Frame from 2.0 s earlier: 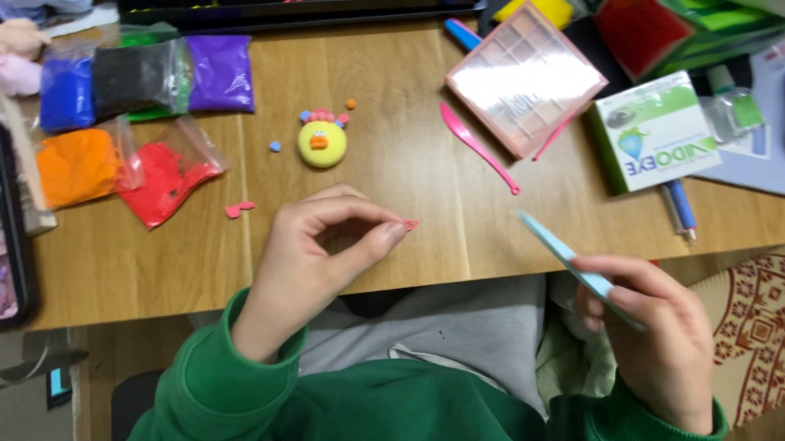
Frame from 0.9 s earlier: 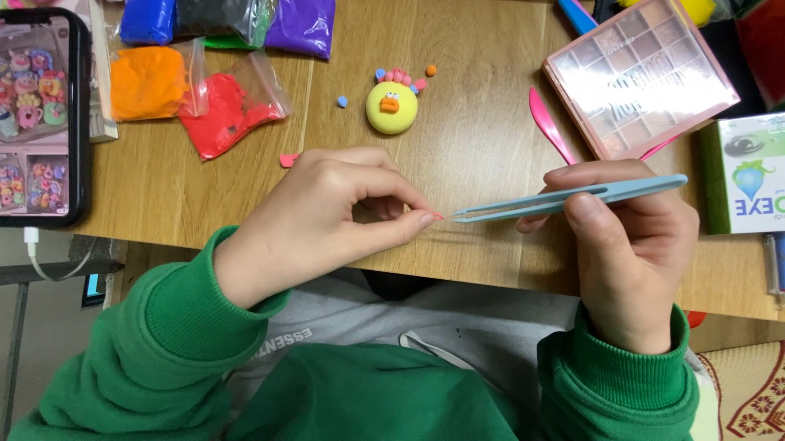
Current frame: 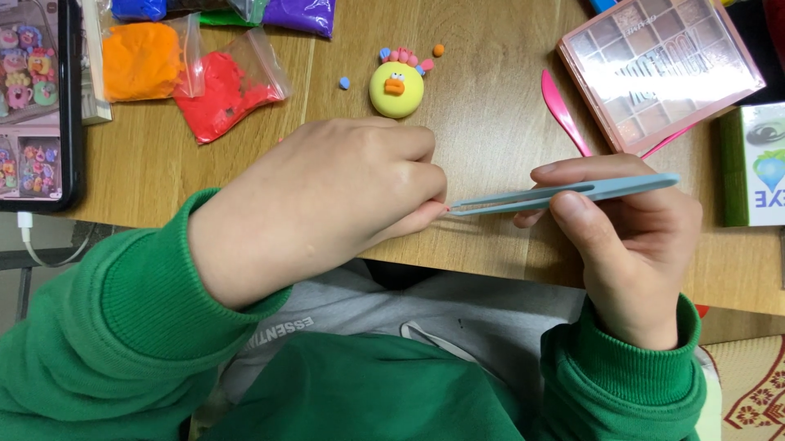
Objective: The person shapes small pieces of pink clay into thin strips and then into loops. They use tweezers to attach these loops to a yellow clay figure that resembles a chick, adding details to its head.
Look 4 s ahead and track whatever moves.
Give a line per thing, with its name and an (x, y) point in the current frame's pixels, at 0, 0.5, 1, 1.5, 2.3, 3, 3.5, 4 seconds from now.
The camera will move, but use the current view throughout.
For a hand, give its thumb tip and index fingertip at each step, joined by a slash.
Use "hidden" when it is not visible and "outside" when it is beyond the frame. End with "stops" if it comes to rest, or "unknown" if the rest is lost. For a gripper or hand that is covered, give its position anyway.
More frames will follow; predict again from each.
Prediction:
light blue tweezers: (564, 195) (562, 192) (563, 257) (565, 214) (582, 214) (561, 230) (552, 229) (550, 229)
small pink clay loop: (446, 208) (437, 244) (437, 244) (437, 244) (444, 240) stops
left hand: (441, 209)/(405, 201) (439, 203)/(405, 197) (424, 237)/(424, 217) (432, 246)/(424, 232) (446, 236)/(429, 241) (439, 236)/(431, 230) stops
right hand: (561, 193)/(544, 175) (563, 189)/(543, 175) (558, 262)/(549, 241) (567, 215)/(554, 202) (588, 216)/(567, 200) (557, 233)/(546, 215) (548, 230)/(538, 216) (545, 228)/(536, 217)

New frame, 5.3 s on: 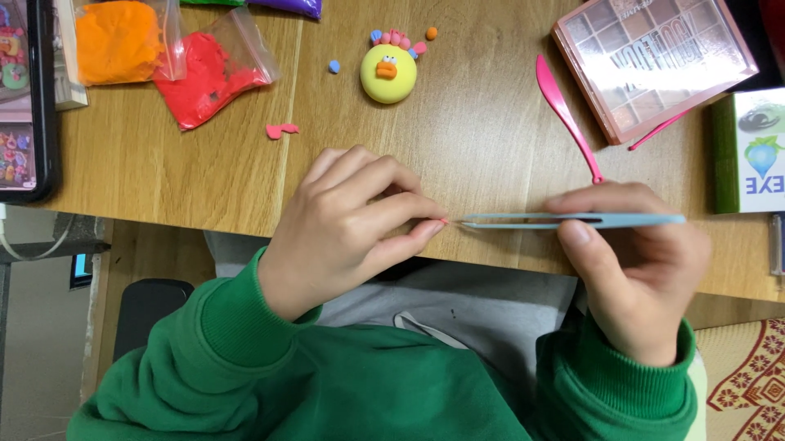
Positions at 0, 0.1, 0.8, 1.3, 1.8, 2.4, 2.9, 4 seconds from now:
light blue tweezers: (570, 220) (574, 234) (557, 240) (560, 235) (564, 231) (558, 236) (553, 244) (549, 244)
left hand: (441, 221)/(435, 215) (446, 219)/(436, 213) (456, 218)/(443, 209) (458, 218)/(448, 212) (454, 227)/(443, 206) (445, 224)/(436, 209) stops
right hand: (572, 221)/(565, 209) (572, 234)/(567, 222) (547, 238)/(545, 226) (551, 234)/(546, 224) (561, 226)/(555, 220) (552, 237)/(547, 227) (542, 246)/(539, 236) (543, 248)/(535, 238)

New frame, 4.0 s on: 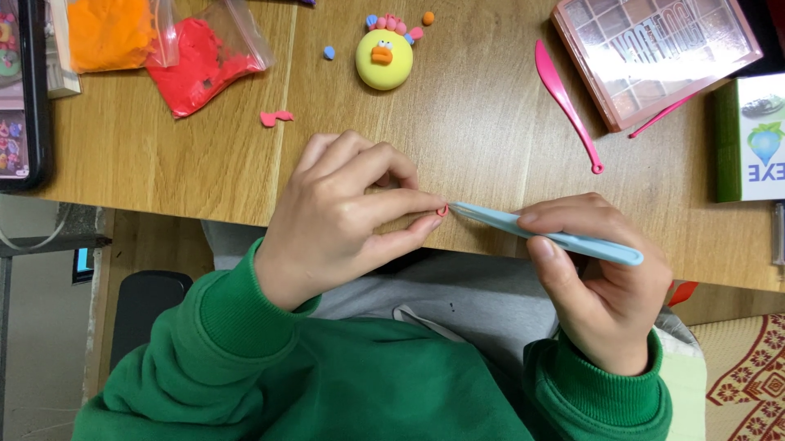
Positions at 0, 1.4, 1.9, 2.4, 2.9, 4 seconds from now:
light blue tweezers: (545, 233) (611, 201) (619, 195) (633, 193) (641, 180) (604, 197)
small pink clay loop: (442, 209) (494, 158) (494, 158) (505, 155) (500, 157) (509, 163)
left hand: (442, 211)/(439, 203) (439, 191)/(439, 156) (481, 166)/(483, 151) (498, 162)/(490, 154) (495, 159)/(487, 153) (502, 160)/(493, 163)
right hand: (539, 237)/(531, 227) (633, 206)/(618, 191) (625, 197)/(619, 186) (637, 193)/(631, 183) (642, 177)/(629, 167) (595, 194)/(590, 186)

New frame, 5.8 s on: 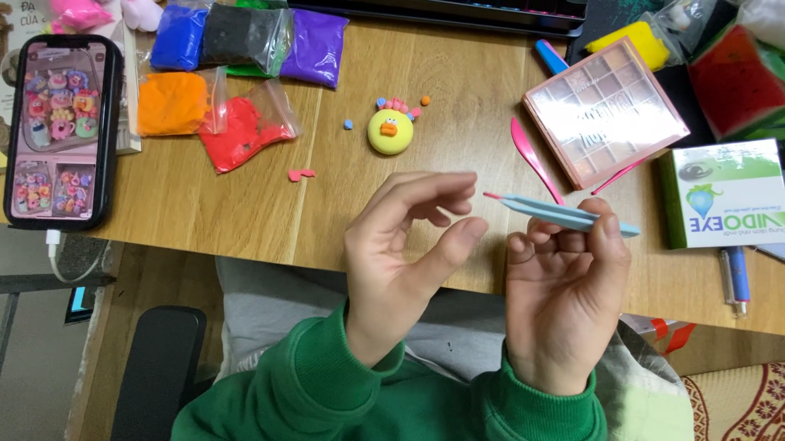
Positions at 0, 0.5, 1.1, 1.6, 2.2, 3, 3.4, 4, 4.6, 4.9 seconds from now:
light blue tweezers: (569, 216) (549, 212) (599, 228) (559, 233) (553, 225) (546, 221) stops
small pink clay loop: (491, 195) (477, 194) (425, 198) (439, 197) (443, 194) (443, 196) stops
left hand: (480, 223)/(468, 181) (477, 208)/(479, 187) (424, 208)/(427, 200) (435, 200)/(435, 195) (438, 201)/(442, 190) stops
right hand: (609, 223)/(589, 206) (587, 218)/(566, 204) (559, 225)/(587, 216) (530, 226)/(537, 218) (521, 215)/(526, 210) (512, 213)/(515, 206) stops

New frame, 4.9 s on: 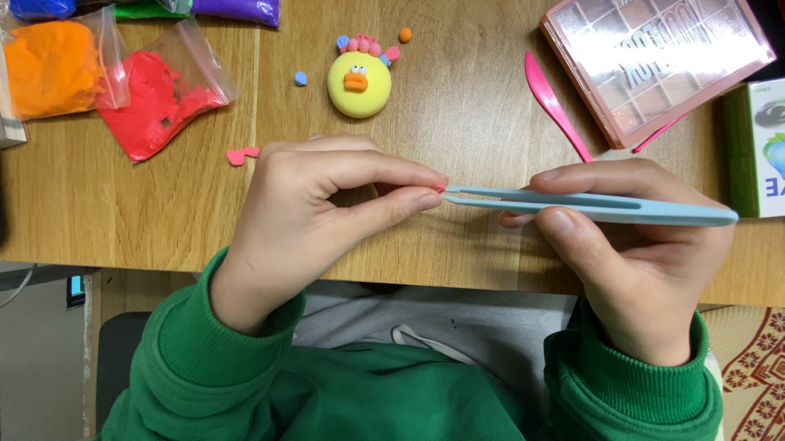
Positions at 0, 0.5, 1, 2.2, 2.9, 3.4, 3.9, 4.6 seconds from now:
light blue tweezers: (589, 206) (596, 200) (640, 186) (650, 265) (645, 268) (646, 269) (648, 273) (647, 289)
small pink clay loop: (439, 189) (447, 186) (501, 167) (513, 219) (504, 216) (500, 214) (501, 217) (491, 220)
yellow clay chick figure: (358, 85) (358, 85) (358, 85) (459, 239) stops
left hand: (433, 197)/(440, 179) (434, 205)/(434, 159) (389, 121)/(288, 28) (498, 308)/(457, 175) (505, 310)/(457, 181) (507, 312)/(455, 183) stops
right hand: (544, 205)/(545, 185) (560, 197)/(554, 181) (630, 184)/(613, 169) (648, 276)/(638, 242) (635, 277)/(635, 245) (631, 275)/(632, 247) (634, 283)/(633, 250) (633, 295)/(639, 270)

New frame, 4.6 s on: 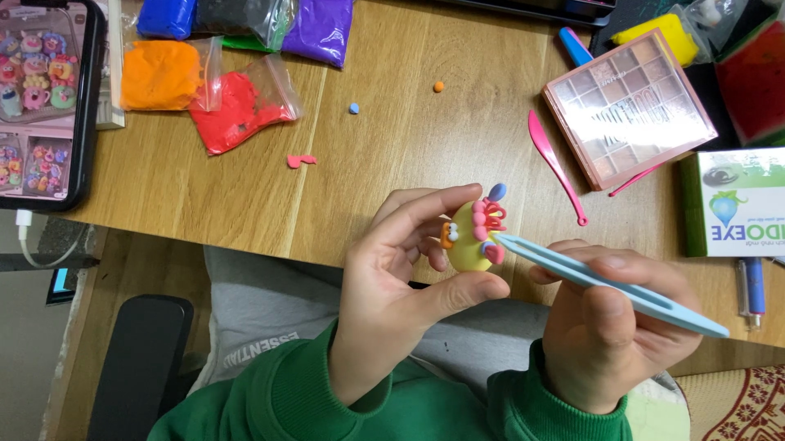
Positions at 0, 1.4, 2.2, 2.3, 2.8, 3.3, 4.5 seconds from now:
light blue tweezers: (611, 285) (606, 285) (628, 302) (637, 319) (643, 324) (664, 147) (610, 154)
small pink clay loop: (495, 227) (495, 234) (490, 235) (489, 237) (484, 225) (485, 116) (504, 42)
yellow clay chick figure: (471, 236) (472, 236) (445, 231) (444, 232) (441, 220) (446, 99) (463, 34)
left hand: (503, 287)/(474, 194) (510, 287)/(468, 196) (495, 259)/(439, 201) (492, 255)/(435, 200) (489, 250)/(432, 190) (458, 147)/(466, 48) (501, 74)/outside
right hand: (600, 287)/(606, 273) (592, 285)/(598, 271) (619, 307)/(631, 288) (632, 324)/(639, 305) (623, 323)/(627, 294) (733, 182)/(712, 149) (611, 196)/(617, 139)

